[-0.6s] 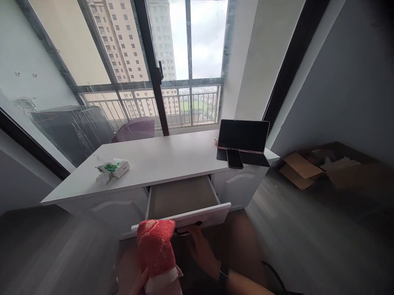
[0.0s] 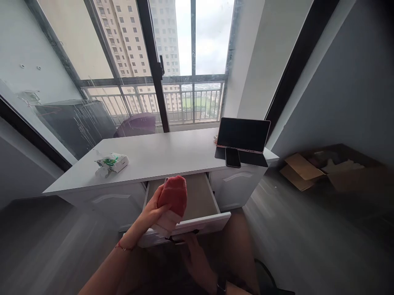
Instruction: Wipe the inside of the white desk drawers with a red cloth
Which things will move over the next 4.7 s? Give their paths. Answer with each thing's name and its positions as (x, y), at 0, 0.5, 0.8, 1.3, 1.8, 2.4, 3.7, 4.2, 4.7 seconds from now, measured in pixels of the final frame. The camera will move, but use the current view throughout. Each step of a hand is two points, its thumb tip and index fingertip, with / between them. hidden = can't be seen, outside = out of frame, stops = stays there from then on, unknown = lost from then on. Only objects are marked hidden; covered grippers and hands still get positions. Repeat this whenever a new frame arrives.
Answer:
red cloth: (172, 202) (207, 204) (208, 206) (198, 198) (189, 191) (178, 213) (171, 219) (135, 200) (126, 271)
white drawer with black handle: (183, 231) (183, 232) (183, 232) (183, 232) (183, 233) (182, 233) (182, 232) (180, 243) (179, 239)
left hand: (172, 204)/(171, 184) (202, 217)/(208, 213) (200, 212)/(206, 213) unknown
right hand: (186, 253)/(179, 238) (189, 255)/(180, 239) (189, 253)/(180, 239) (188, 252)/(180, 236) (187, 251)/(180, 240) (189, 254)/(181, 240) (189, 251)/(182, 236) (213, 239)/(209, 228) (224, 222)/(221, 216)

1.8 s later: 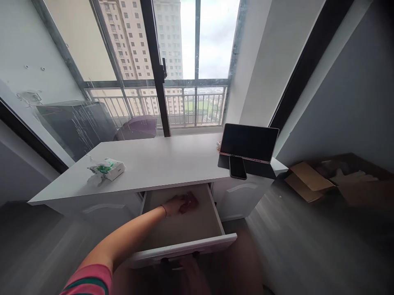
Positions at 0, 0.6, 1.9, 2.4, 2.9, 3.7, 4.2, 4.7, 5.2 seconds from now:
red cloth: (189, 202) (176, 228) (168, 236) (127, 217) outside (190, 230) (205, 236) (165, 252) (143, 243)
white drawer with black handle: (181, 254) (180, 254) (179, 255) (177, 274) (177, 265) (173, 252) (175, 253) (176, 252) (177, 250)
left hand: (184, 214)/(189, 204) (168, 230)/(173, 229) (160, 244)/(162, 244) (120, 227)/(127, 212) outside (194, 243)/(192, 234) (217, 252)/(226, 247) (173, 262)/(187, 255) (146, 256)/(140, 241)
right hand: (184, 274)/(177, 260) (187, 280)/(179, 261) (188, 278)/(179, 259) (216, 268)/(211, 254) (229, 246)/(226, 238) (211, 226)/(206, 224) (209, 227)/(205, 226) (208, 226)/(207, 225) (205, 229)/(207, 225)

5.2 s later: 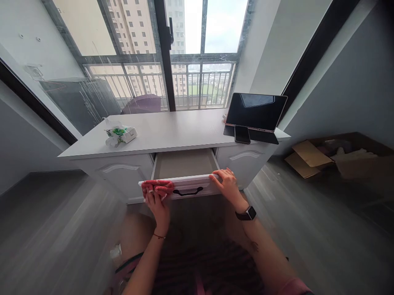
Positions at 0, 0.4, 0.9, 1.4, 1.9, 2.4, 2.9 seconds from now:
red cloth: (158, 188) (200, 186) (166, 189) (168, 207) (177, 222) (177, 228) (178, 235)
white drawer with black handle: (187, 188) (185, 189) (186, 187) (186, 186) (185, 173) (184, 160) (185, 160)
left hand: (161, 198)/(155, 186) (205, 196)/(211, 186) (170, 199)/(175, 189) (167, 211)/(165, 201) (174, 225)/(173, 219) unknown
right hand: (211, 175)/(211, 175) (214, 174)/(211, 176) (213, 176)/(211, 174) (186, 198)/(183, 192) (185, 181)/(182, 179) (184, 164)/(182, 163) (187, 208)/(180, 209)

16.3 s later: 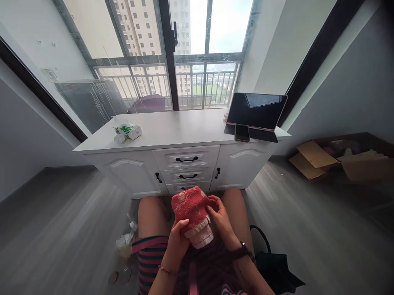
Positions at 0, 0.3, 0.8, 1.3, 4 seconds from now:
red cloth: (192, 213) (192, 212) (197, 212) (192, 218) (180, 206)
left hand: (188, 219)/(189, 211) (194, 221)/(191, 209) (196, 221)/(187, 202) (189, 210)/(190, 207) (177, 202)/(177, 198)
right hand: (207, 205)/(209, 198) (200, 209)/(199, 196) (201, 209)/(199, 200) (195, 212)/(192, 204) (191, 161)/(192, 163)

